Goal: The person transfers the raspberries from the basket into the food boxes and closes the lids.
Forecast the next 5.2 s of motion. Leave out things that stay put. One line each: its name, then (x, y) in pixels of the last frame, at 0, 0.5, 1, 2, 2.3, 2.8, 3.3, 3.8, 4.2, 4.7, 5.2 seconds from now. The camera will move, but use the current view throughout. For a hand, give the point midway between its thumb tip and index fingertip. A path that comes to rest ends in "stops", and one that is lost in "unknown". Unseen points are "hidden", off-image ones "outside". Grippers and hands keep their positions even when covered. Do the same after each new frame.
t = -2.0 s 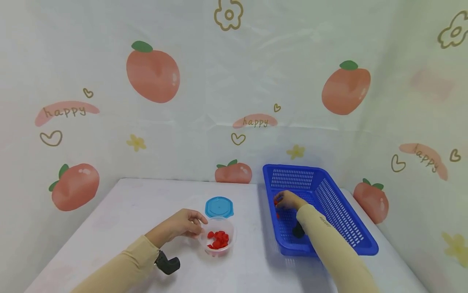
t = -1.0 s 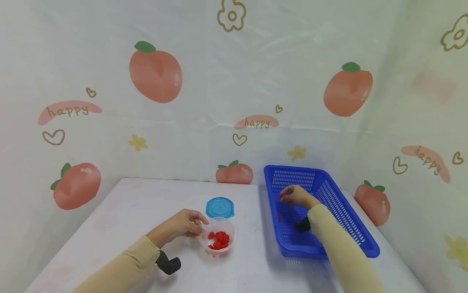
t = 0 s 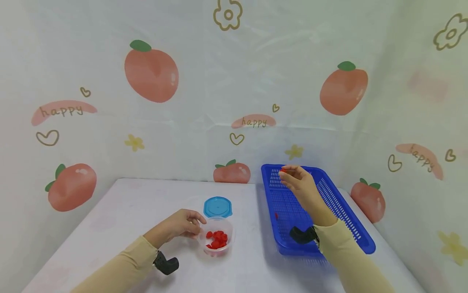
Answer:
red raspberry: (283, 171) (257, 188) (231, 219) (221, 229) hidden hidden hidden hidden hidden hidden hidden
right hand: (279, 172) (252, 190) (225, 221) (215, 230) (216, 231) (216, 230) (217, 229) (248, 191) (274, 161) (276, 197) (275, 215)

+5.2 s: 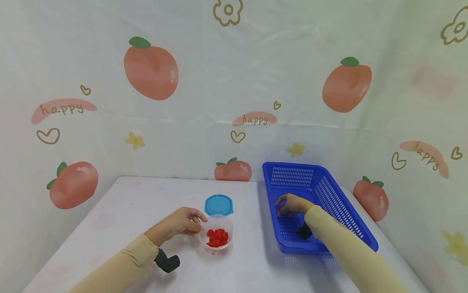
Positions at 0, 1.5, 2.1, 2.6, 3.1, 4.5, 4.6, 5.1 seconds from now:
red raspberry: (278, 214) (279, 193) (279, 174) (261, 184) (245, 199) (227, 229) (227, 229) hidden
right hand: (276, 214) (276, 198) (276, 177) (258, 187) (241, 202) (223, 232) stops

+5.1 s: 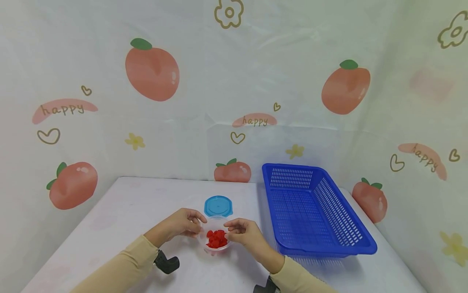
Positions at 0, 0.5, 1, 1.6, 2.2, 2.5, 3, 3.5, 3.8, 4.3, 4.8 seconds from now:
right hand: (222, 234) (222, 234) (223, 233) (225, 227) (233, 180) (232, 172) (229, 194) (228, 200) stops

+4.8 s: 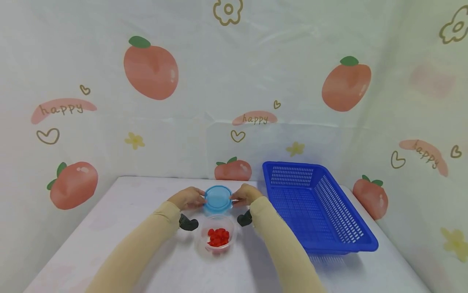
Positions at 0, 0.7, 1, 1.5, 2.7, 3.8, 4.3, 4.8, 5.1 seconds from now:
round translucent blue lid: (218, 198) (217, 182) (221, 186) (218, 201) (217, 226) (218, 229) stops
left hand: (203, 200) (201, 183) (203, 189) (200, 200) (203, 220) (204, 224) stops
right hand: (228, 200) (230, 182) (233, 185) (231, 198) (229, 223) stops

